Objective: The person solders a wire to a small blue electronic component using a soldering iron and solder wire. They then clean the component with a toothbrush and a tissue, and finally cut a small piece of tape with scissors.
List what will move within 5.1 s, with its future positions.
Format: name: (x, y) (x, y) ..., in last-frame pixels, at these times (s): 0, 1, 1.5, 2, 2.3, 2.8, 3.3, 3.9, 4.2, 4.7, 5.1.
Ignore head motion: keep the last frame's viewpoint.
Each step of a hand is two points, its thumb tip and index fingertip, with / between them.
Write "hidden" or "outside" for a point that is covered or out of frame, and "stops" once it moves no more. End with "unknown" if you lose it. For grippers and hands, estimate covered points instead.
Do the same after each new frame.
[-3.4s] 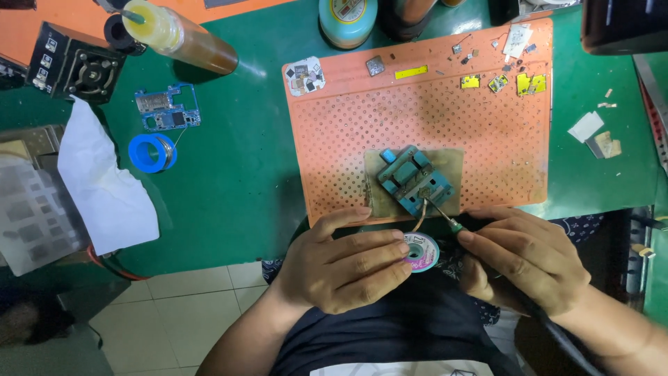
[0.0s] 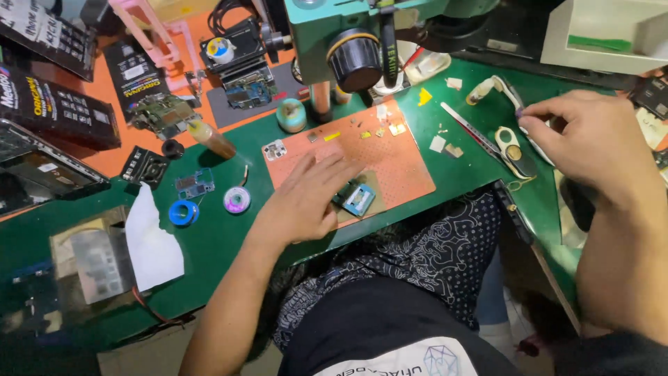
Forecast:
small blue chip holder clamp: (355, 196) (349, 192) (354, 196) (351, 198) (347, 200) (348, 199) (348, 200) (348, 201) (349, 197) (342, 203) (350, 205)
purple and white toothbrush: (522, 113) hidden hidden hidden (404, 216) (387, 224) (386, 226) (387, 222) (379, 215) (536, 164) (533, 147)
left hand: (325, 209)/(359, 167) (351, 213)/(313, 166) (361, 215)/(318, 171) (356, 218)/(310, 174) (353, 218)/(309, 176) (356, 215)/(318, 168) (355, 217)/(317, 165) (357, 217)/(317, 167) (359, 215)/(318, 163) (345, 223)/(304, 172) (348, 225)/(315, 177)

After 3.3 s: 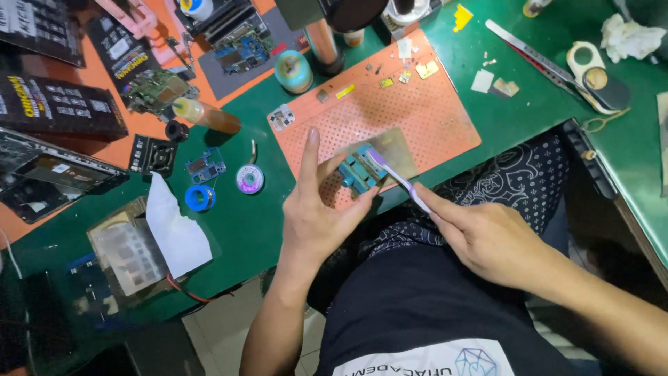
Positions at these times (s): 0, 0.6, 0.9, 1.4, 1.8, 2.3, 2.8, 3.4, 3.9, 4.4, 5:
small blue chip holder clamp: (362, 169) (362, 170) (363, 166) (358, 173) (366, 176) (352, 178) (344, 178) (342, 182) (340, 182) (336, 171) (342, 180)
purple and white toothbrush: (413, 192) (415, 187) (405, 179) (628, 90) (622, 65) stops
crumpled white tissue: (629, 39) (629, 39) (629, 39) (629, 39) (634, 40) (631, 23) (343, 167) (348, 181) (357, 192) (367, 179) (338, 162)
tiny dark square chip: hidden hidden hidden hidden hidden (359, 173) hidden hidden (346, 177) (342, 166) hidden
left hand: (372, 189)/(313, 135) (374, 189)/(313, 138) (376, 187)/(314, 132) (363, 196)/(301, 143) (367, 197)/(316, 148) (360, 199)/(302, 150) (356, 201)/(298, 152) (354, 201)/(299, 154) (355, 202)/(293, 154) (350, 192)/(285, 153) (357, 200)/(296, 152)
right hand: (438, 223)/(414, 186) (433, 216)/(411, 177) (428, 219)/(408, 175) (635, 121)/(644, 104) (645, 59)/(648, 32) (625, 37)/(630, 30) (387, 187)/(347, 176) (365, 180)/(353, 165) (387, 186)/(370, 182) (391, 181)/(383, 171) (371, 173)/(347, 159)

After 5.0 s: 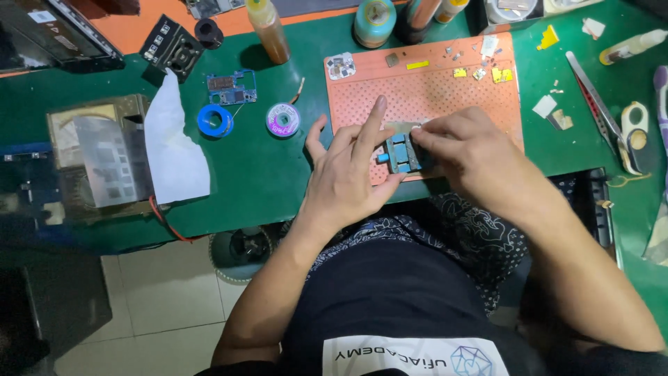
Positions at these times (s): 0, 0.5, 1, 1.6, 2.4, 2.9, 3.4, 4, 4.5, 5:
small blue chip holder clamp: (409, 153) (414, 152) (406, 150) (411, 151) (412, 153) (412, 149) (417, 154) (424, 148) (418, 149) (419, 151)
crumpled white tissue: (416, 132) (421, 133) (408, 137) (466, 135) (428, 140) (422, 151) (502, 137) hidden hidden hidden
tiny dark square chip: hidden hidden hidden (421, 149) hidden hidden (429, 151) (435, 145) hidden hidden
left hand: (405, 179)/(383, 104) (404, 179)/(385, 106) (394, 173)/(377, 96) (403, 178)/(377, 104) (404, 180)/(383, 106) (406, 182)/(384, 107) (405, 181)/(388, 109) (393, 153)/(391, 150) (390, 153)/(387, 153) (395, 160)/(393, 152)
right hand: (434, 156)/(415, 133) (427, 135)/(418, 126) (403, 157)/(398, 160) (460, 138)/(471, 135) (431, 147)/(431, 138) (422, 166)/(420, 157) (507, 136)/(509, 128) (565, 146)/(574, 125) (433, 166)/(432, 129) (435, 169)/(432, 133)

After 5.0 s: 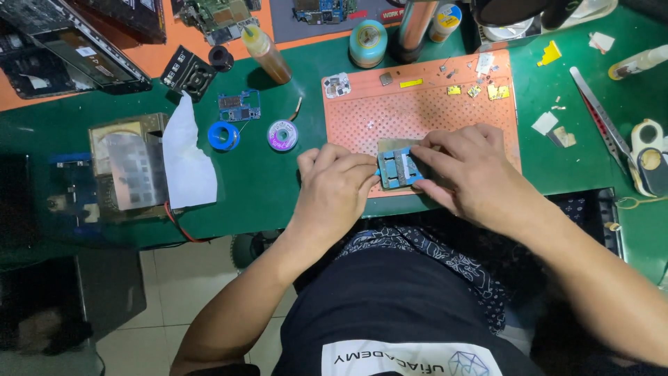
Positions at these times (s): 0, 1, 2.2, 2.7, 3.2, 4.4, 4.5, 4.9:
purple and white toothbrush: outside outside outside (639, 156) (551, 155) (449, 209) (445, 205) (437, 185)
left hand: (378, 175)/(377, 168) (373, 193)/(372, 150) (376, 183)/(371, 143) (403, 202)/(377, 140) (398, 199)/(364, 141) (392, 190)/(359, 137) stops
right hand: (416, 185)/(413, 151) (442, 172)/(444, 168) outside unknown

